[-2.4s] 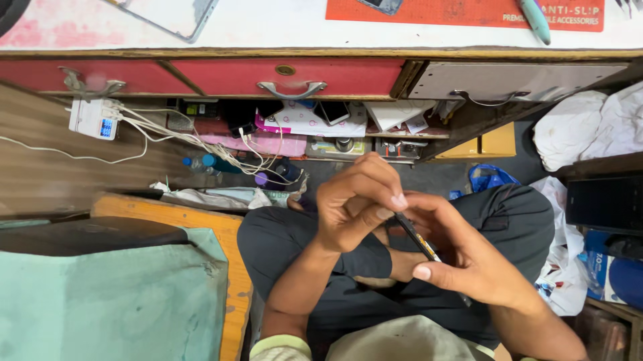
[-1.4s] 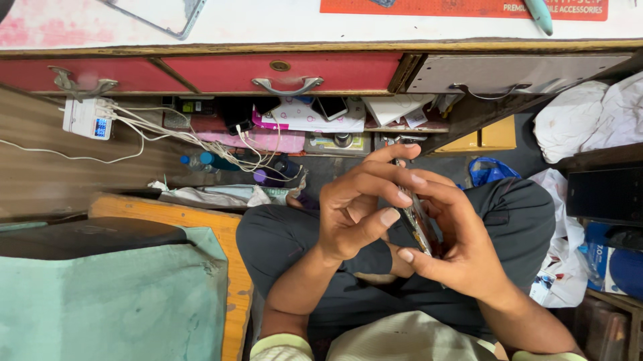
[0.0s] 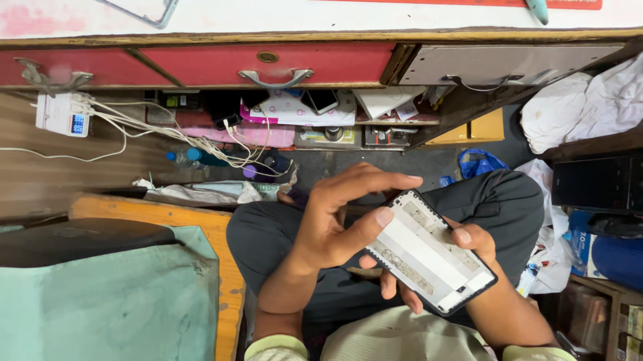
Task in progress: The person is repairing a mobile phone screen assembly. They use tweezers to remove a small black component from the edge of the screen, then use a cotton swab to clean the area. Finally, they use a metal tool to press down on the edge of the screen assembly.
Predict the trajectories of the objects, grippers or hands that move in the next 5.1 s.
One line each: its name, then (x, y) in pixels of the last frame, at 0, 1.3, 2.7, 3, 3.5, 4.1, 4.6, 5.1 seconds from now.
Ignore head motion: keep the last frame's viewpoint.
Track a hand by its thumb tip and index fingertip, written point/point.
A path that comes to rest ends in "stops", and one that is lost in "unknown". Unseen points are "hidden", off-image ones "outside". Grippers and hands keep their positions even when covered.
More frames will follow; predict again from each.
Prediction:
black-framed phone screen assembly: (429, 253) (405, 249) (398, 222) (391, 215) (386, 206) (370, 224) (374, 217) (374, 212)
left hand: (383, 217)/(406, 187) (365, 208)/(379, 187) (389, 213)/(386, 196) (397, 212)/(390, 195) (388, 206)/(382, 189) (374, 203)/(372, 188) (378, 200)/(376, 185) (376, 198)/(376, 180)
right hand: (465, 233)/(383, 226) (441, 216)/(370, 223) (427, 211)/(434, 196) (420, 199)/(428, 190) (411, 199)/(418, 190) (409, 209)/(398, 198) (410, 199)/(403, 195) (407, 196)/(402, 187)

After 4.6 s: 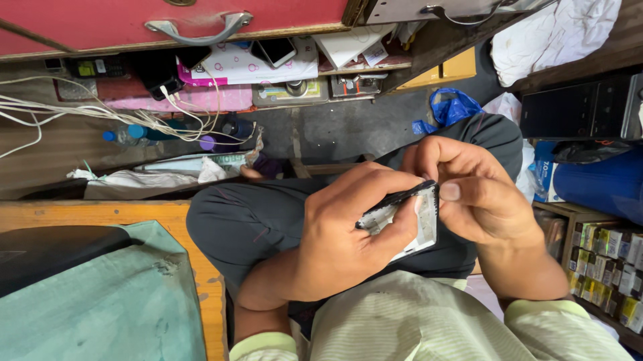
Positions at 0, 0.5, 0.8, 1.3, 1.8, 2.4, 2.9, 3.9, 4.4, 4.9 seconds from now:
black-framed phone screen assembly: (407, 221) (408, 215) (432, 229) (473, 226) (466, 228) (457, 215) (453, 220) (428, 233) (424, 224) (484, 263)
left hand: (414, 201)/(413, 184) (412, 199)/(414, 177) (423, 208)/(432, 180) (462, 226)/(468, 207) (460, 223)/(466, 206) (443, 198)/(458, 181) (444, 192)/(453, 181) (421, 190)/(423, 174) (402, 183)/(411, 157) (442, 229)/(453, 196)
right hand: (450, 189)/(437, 182) (446, 186)/(436, 173) (449, 203)/(452, 187) (482, 232)/(499, 216) (477, 224)/(500, 218) (458, 197)/(477, 188) (453, 196)/(470, 186) (444, 188)/(437, 187) (437, 204)/(430, 178) (477, 222)/(462, 209)

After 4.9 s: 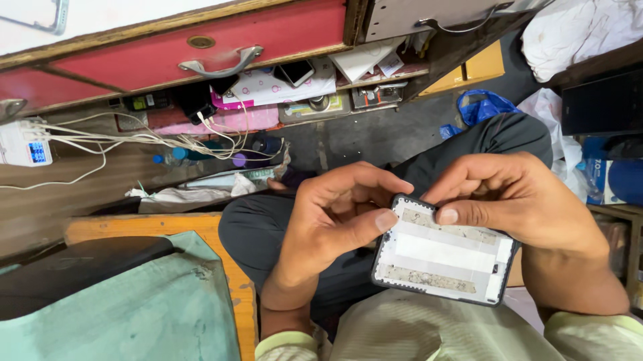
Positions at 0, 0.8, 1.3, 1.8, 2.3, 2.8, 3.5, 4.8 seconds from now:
black-framed phone screen assembly: (444, 251) (454, 258) (456, 259) (437, 238) (442, 207) (439, 205) (444, 212) (488, 241)
left hand: (391, 217)/(402, 188) (393, 223)/(394, 187) (393, 223)/(394, 187) (391, 208)/(402, 183) (416, 203)/(417, 180) (419, 202)/(420, 179) (424, 198)/(424, 176) (436, 213)/(426, 175)
right hand: (447, 215)/(433, 203) (447, 217)/(433, 205) (448, 213)/(434, 205) (451, 219)/(440, 200) (456, 218)/(468, 194) (462, 218)/(457, 189) (466, 214)/(456, 188) (474, 197)/(455, 186)

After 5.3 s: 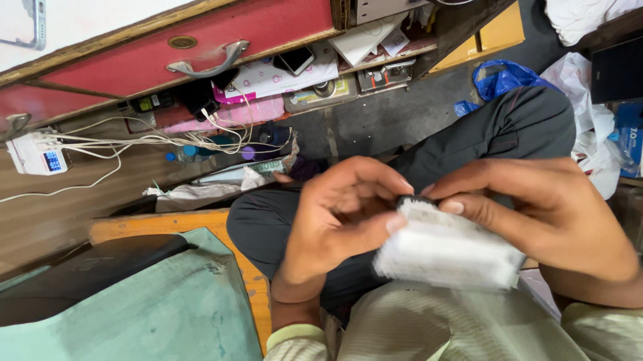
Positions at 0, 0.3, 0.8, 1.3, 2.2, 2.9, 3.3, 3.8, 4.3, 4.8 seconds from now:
black-framed phone screen assembly: (448, 247) (433, 209) (433, 216) (433, 219) (425, 223) outside outside outside outside outside
left hand: (398, 219)/(396, 188) (408, 203)/(407, 183) (416, 208)/(414, 192) (413, 215)/(412, 193) (406, 216)/(405, 202) outside outside outside outside outside
right hand: (454, 206)/(440, 191) (443, 184)/(451, 172) (431, 194)/(444, 186) (420, 198)/(435, 190) (412, 208)/(429, 199) outside outside outside outside outside

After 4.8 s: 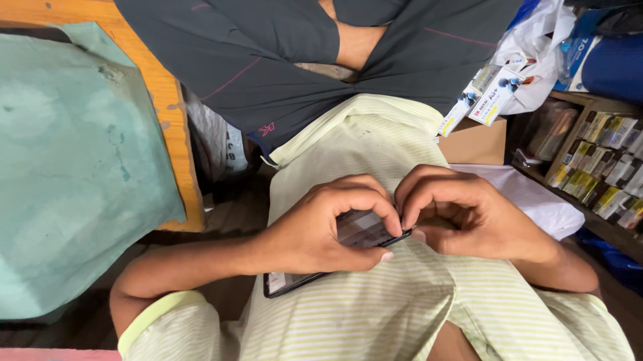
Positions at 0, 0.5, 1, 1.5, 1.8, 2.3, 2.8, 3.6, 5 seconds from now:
right hand: (419, 241)/(410, 229) (428, 244)/(414, 233) (424, 243)/(416, 233) (418, 245)/(415, 232) (420, 246)/(415, 233) (422, 246)/(418, 235) (423, 249)/(422, 238) (421, 242)/(415, 232) (416, 245)/(416, 234)

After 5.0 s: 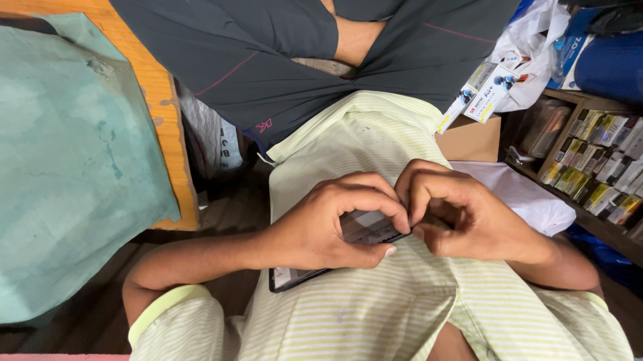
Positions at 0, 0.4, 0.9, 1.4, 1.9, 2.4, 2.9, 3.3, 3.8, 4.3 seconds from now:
black-framed phone screen assembly: (347, 242) (346, 241) (346, 240) (345, 240) (344, 240) (345, 241) (342, 241) (341, 241) (338, 217) (334, 196)
left hand: (386, 254)/(401, 232) (386, 253)/(401, 232) (386, 253)/(399, 230) (385, 252)/(398, 230) (385, 253)/(396, 231) (385, 252)/(400, 230) (383, 252)/(394, 230) (380, 252)/(391, 230) (377, 227)/(379, 194) (361, 209)/(360, 182)
right hand: (420, 238)/(421, 227) (422, 238)/(421, 226) (421, 235)/(422, 225) (420, 229)/(416, 224) (418, 233)/(413, 223) (425, 236)/(418, 225) (419, 232)/(415, 223) (415, 235)/(413, 224) (404, 203)/(391, 169) (402, 166)/(400, 153)

